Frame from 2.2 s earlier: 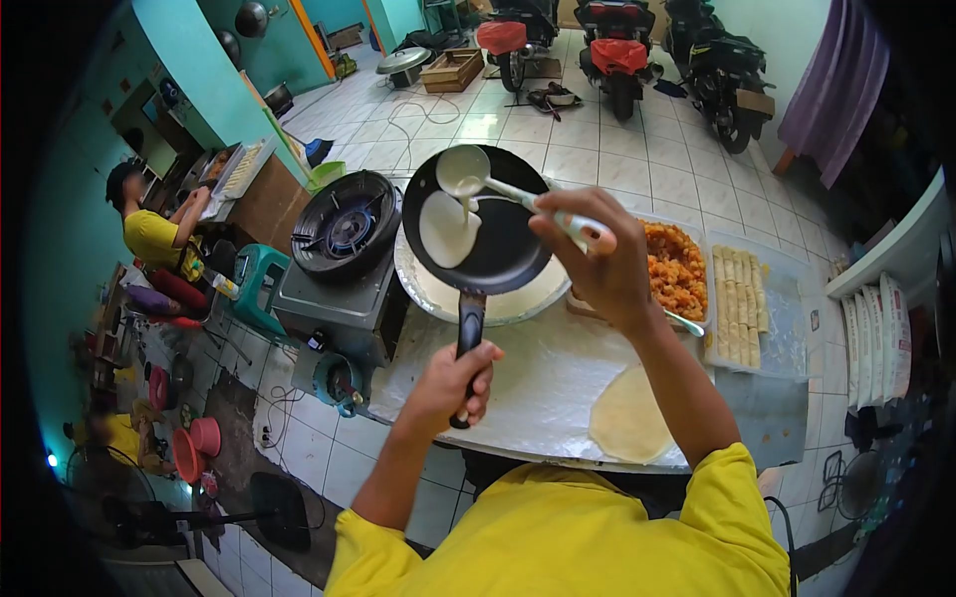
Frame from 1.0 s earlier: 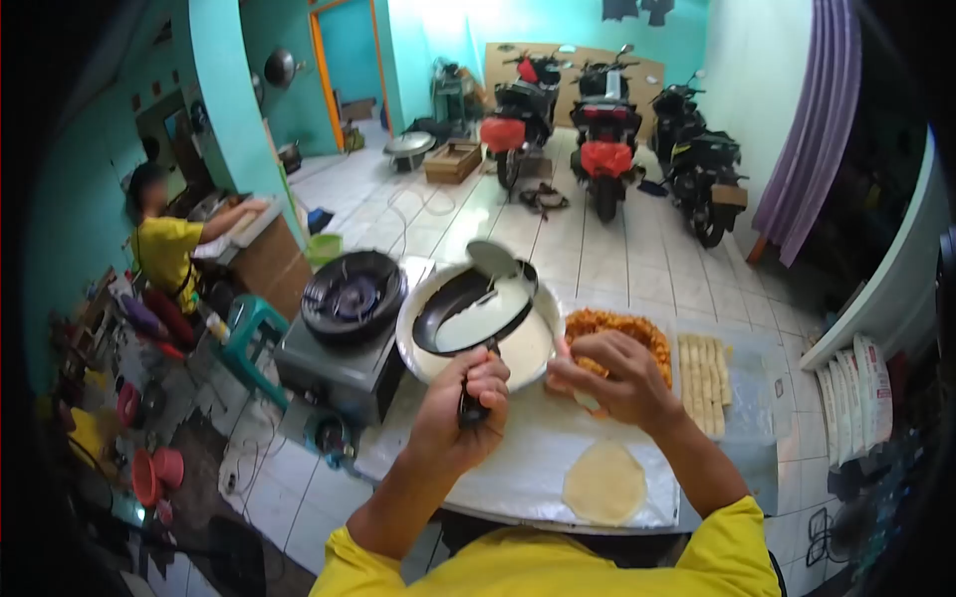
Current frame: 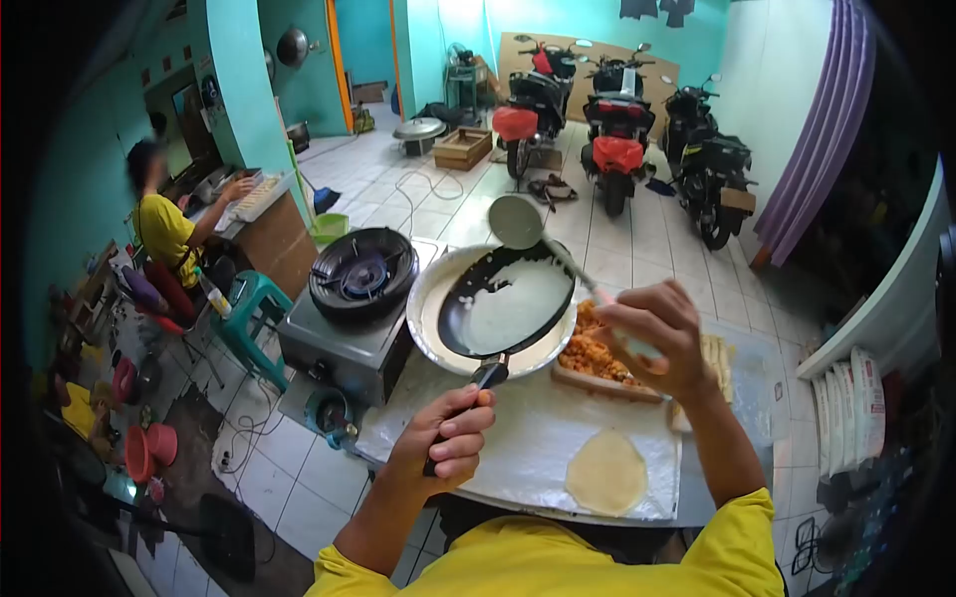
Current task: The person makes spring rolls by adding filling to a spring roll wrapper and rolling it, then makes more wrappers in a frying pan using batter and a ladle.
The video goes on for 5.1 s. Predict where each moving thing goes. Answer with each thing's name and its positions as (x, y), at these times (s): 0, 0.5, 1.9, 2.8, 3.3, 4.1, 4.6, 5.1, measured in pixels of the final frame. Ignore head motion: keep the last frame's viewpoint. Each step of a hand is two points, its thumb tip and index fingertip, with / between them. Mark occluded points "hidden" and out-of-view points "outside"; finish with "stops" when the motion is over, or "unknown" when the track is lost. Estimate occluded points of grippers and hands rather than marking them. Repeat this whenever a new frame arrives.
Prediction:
black frying pan: (506, 300) (539, 314) (546, 329) (540, 329) (533, 326) (392, 271) (363, 260) (373, 263)
ladle with orange-tipped handle: (575, 273) (594, 282) (582, 324) (591, 321) (557, 326) (520, 316) (514, 350) (516, 367)
left hand: (469, 384)/(469, 401) (538, 437)/(541, 451) (550, 454)/(547, 464) (548, 452)/(545, 462) (548, 449)/(543, 460) (426, 367)/(429, 386) (356, 300)/(371, 311) (514, 442)/(530, 460)
right hand: (593, 340)/(598, 314) (612, 333)/(616, 311) (602, 383)/(592, 354) (602, 376)/(600, 351) (562, 368)/(566, 352) (533, 361)/(537, 345) (513, 376)/(521, 358) (631, 444)/(642, 425)

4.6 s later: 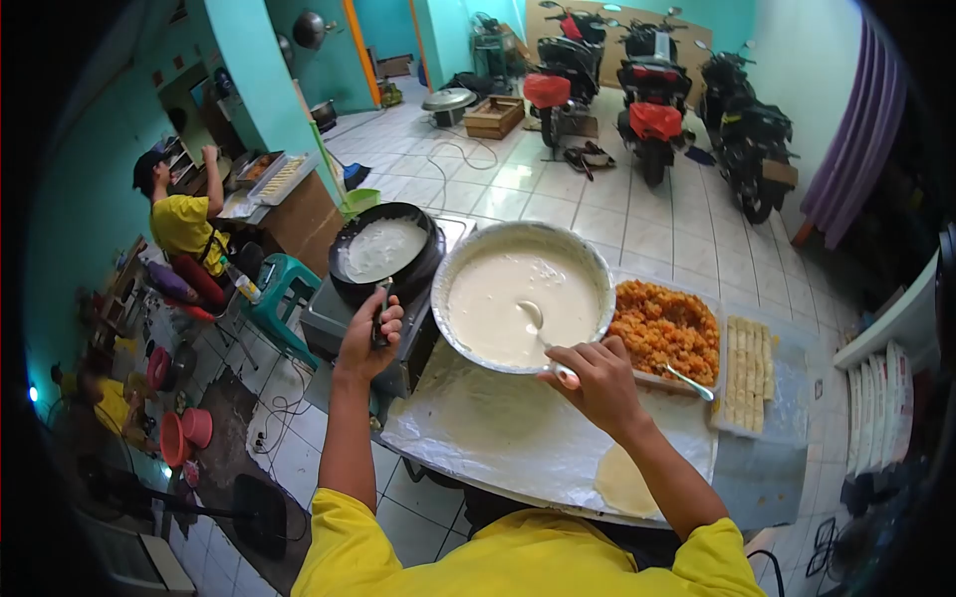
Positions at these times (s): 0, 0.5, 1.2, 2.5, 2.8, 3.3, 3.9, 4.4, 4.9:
ladle with orange-tipped handle: (544, 345) (548, 364) stops
metal spoon: (684, 379) (684, 379) (684, 379) (687, 379) (685, 351) (668, 354) (691, 401) (668, 447) (685, 351)
pale yellow spring roll wrapper: (627, 479) (627, 479) (630, 469) (609, 452) stops
portion of orange vegetable filling: hidden hidden hidden hidden hidden hidden (645, 394) (606, 462) (606, 462)
left hand: (375, 291)/(391, 302) (541, 442)/(557, 459) (630, 437)/(642, 409) (588, 448)/(586, 437) (590, 471)/(593, 459) (581, 473)/(582, 463) (568, 462)/(570, 454) (594, 446)/(597, 438) (591, 432)/(595, 421)
right hand: (542, 376)/(551, 356) (665, 444)/(677, 424) (666, 445)/(673, 440) (694, 392)/(698, 386) (696, 360)/(695, 354) (690, 346)/(676, 352) (729, 410)/(711, 408) (690, 469)/(684, 463) (694, 367)/(690, 357)

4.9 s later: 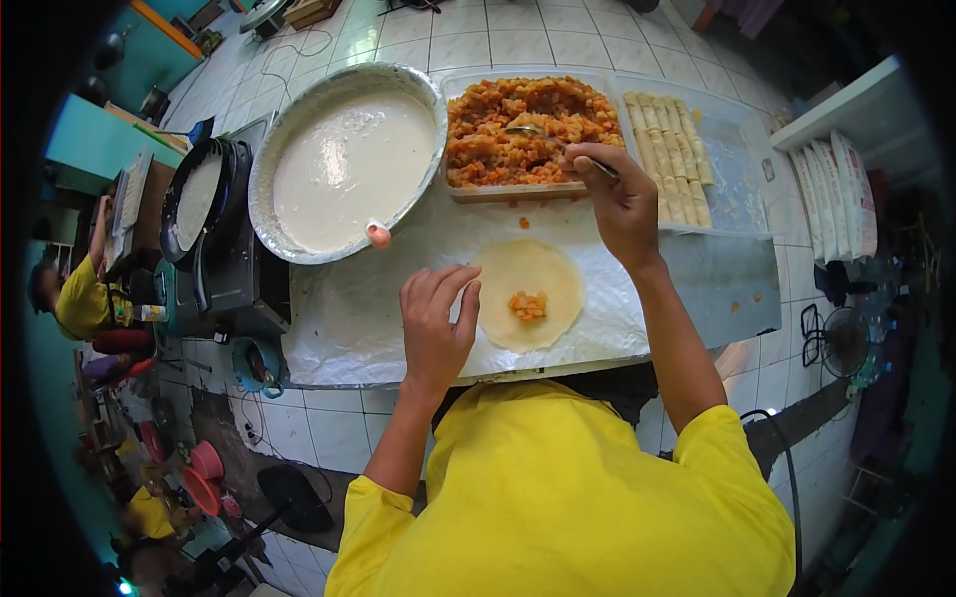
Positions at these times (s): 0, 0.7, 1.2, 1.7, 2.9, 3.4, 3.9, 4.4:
metal spoon: (556, 143) (606, 185) (569, 157) (552, 272) (547, 161) stops
left hand: (474, 287)/(473, 272) (490, 308)/(490, 297) (472, 314)/(471, 303) (465, 313)/(463, 295) (483, 319)/(491, 300) (485, 316)/(487, 299) (483, 318)/(483, 303) (493, 318)/(490, 305)
right hand: (580, 161)/(571, 149) (652, 171)/(639, 177) (597, 139)/(587, 146) (591, 275)/(581, 271) (527, 244)/(516, 225) (524, 237)/(516, 231) (523, 202)/(502, 181) (527, 233)/(515, 223)

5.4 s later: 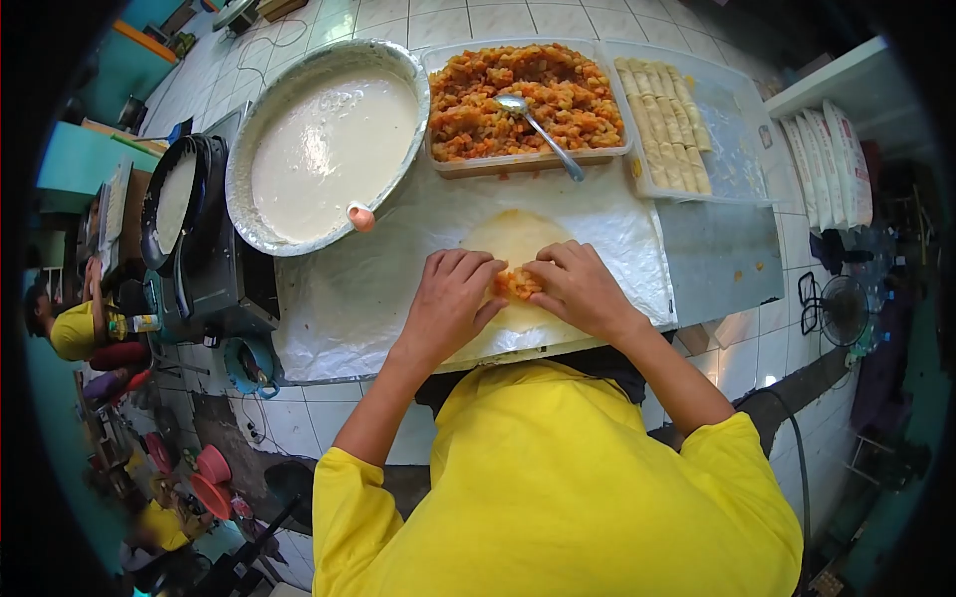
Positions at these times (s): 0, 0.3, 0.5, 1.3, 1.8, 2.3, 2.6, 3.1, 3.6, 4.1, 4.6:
left hand: (500, 295)/(500, 270) (515, 299)/(514, 277) (518, 298)/(518, 278) (501, 301)/(507, 263) (505, 278)/(499, 229) (512, 210)/(503, 163) (481, 273)/(468, 237) (484, 313)/(470, 292) (496, 331)/(482, 301) (493, 331)/(481, 302) (486, 341)/(475, 315)
right hand: (534, 300)/(529, 269) (539, 294)/(538, 271) (535, 298)/(534, 282) (561, 284)/(555, 246) (644, 186)/(617, 138) (629, 150)/(654, 103) (618, 143)/(665, 100) (554, 293)/(549, 260) (553, 286)/(549, 235) (498, 141)/(490, 160) (479, 280)/(446, 273)

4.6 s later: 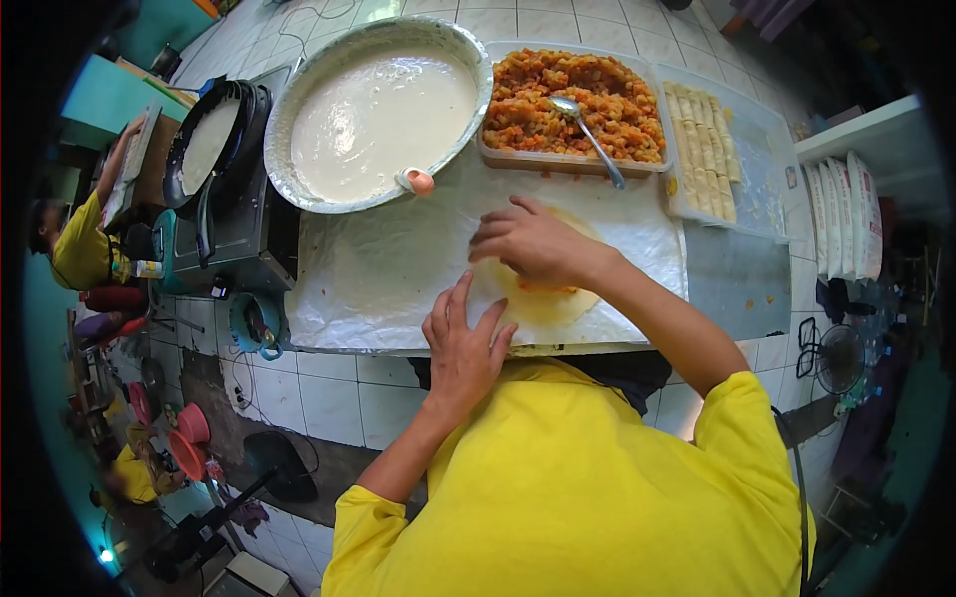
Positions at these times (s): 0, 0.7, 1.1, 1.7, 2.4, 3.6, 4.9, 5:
pale yellow spring roll wrapper: (544, 275) (554, 268) (553, 271) (568, 277) (560, 278) (555, 265) stops
left hand: (508, 331)/(501, 303) (530, 292)/(531, 267) (532, 299)/(536, 269) (571, 263)/(586, 241) (595, 259)/(601, 252) (533, 253)/(534, 236) (536, 297)/(538, 268) (532, 293)/(535, 266)
right hand: (510, 270)/(479, 258) (555, 265)/(546, 256) (519, 215)/(533, 197) (581, 302)/(603, 267) (571, 301)/(621, 257) (574, 225)/(587, 217) (575, 296)/(580, 270) (570, 287)/(577, 260)

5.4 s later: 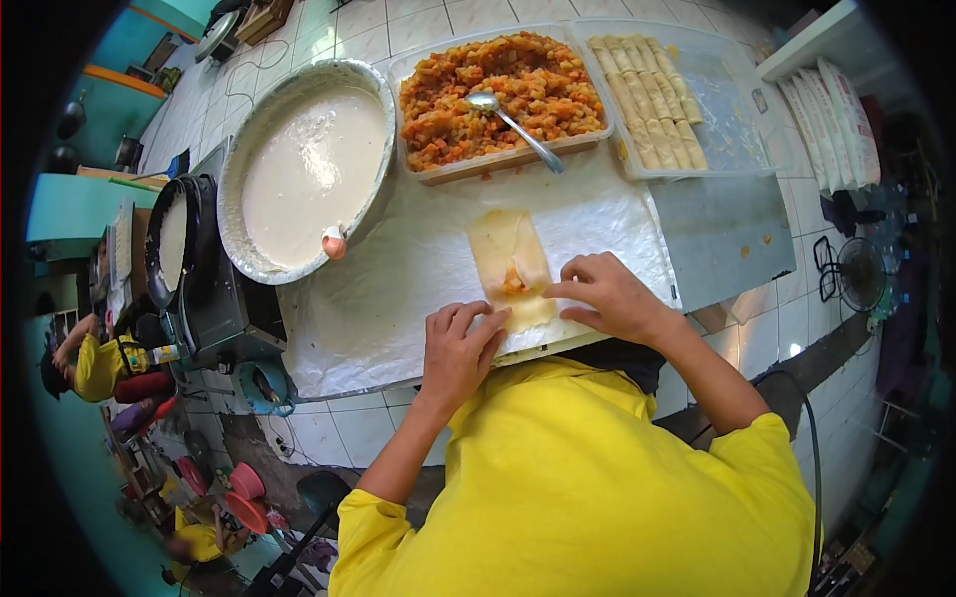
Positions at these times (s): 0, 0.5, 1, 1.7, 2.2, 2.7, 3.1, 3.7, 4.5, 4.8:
pale yellow spring roll wrapper: (512, 273) (507, 255) (504, 252) (509, 254) (503, 242) (504, 244) (501, 247) (506, 245) (488, 217) (481, 232)
left hand: (499, 333)/(502, 315) (482, 270)/(475, 268) (483, 267)/(473, 263) (503, 298)/(499, 260) (488, 272)/(489, 249) (502, 276)/(495, 249) (496, 276)/(481, 248) (486, 283)/(468, 249) (488, 240)/(465, 195) (474, 249)/(439, 217)
right hand: (567, 314)/(557, 298) (544, 261)/(546, 252) (534, 284)/(526, 262) (540, 281)/(532, 256) (529, 262)/(521, 240) (525, 268)/(516, 242) (525, 269)/(516, 239) (538, 268)/(532, 231) (501, 230)/(502, 190) (491, 248)/(478, 213)

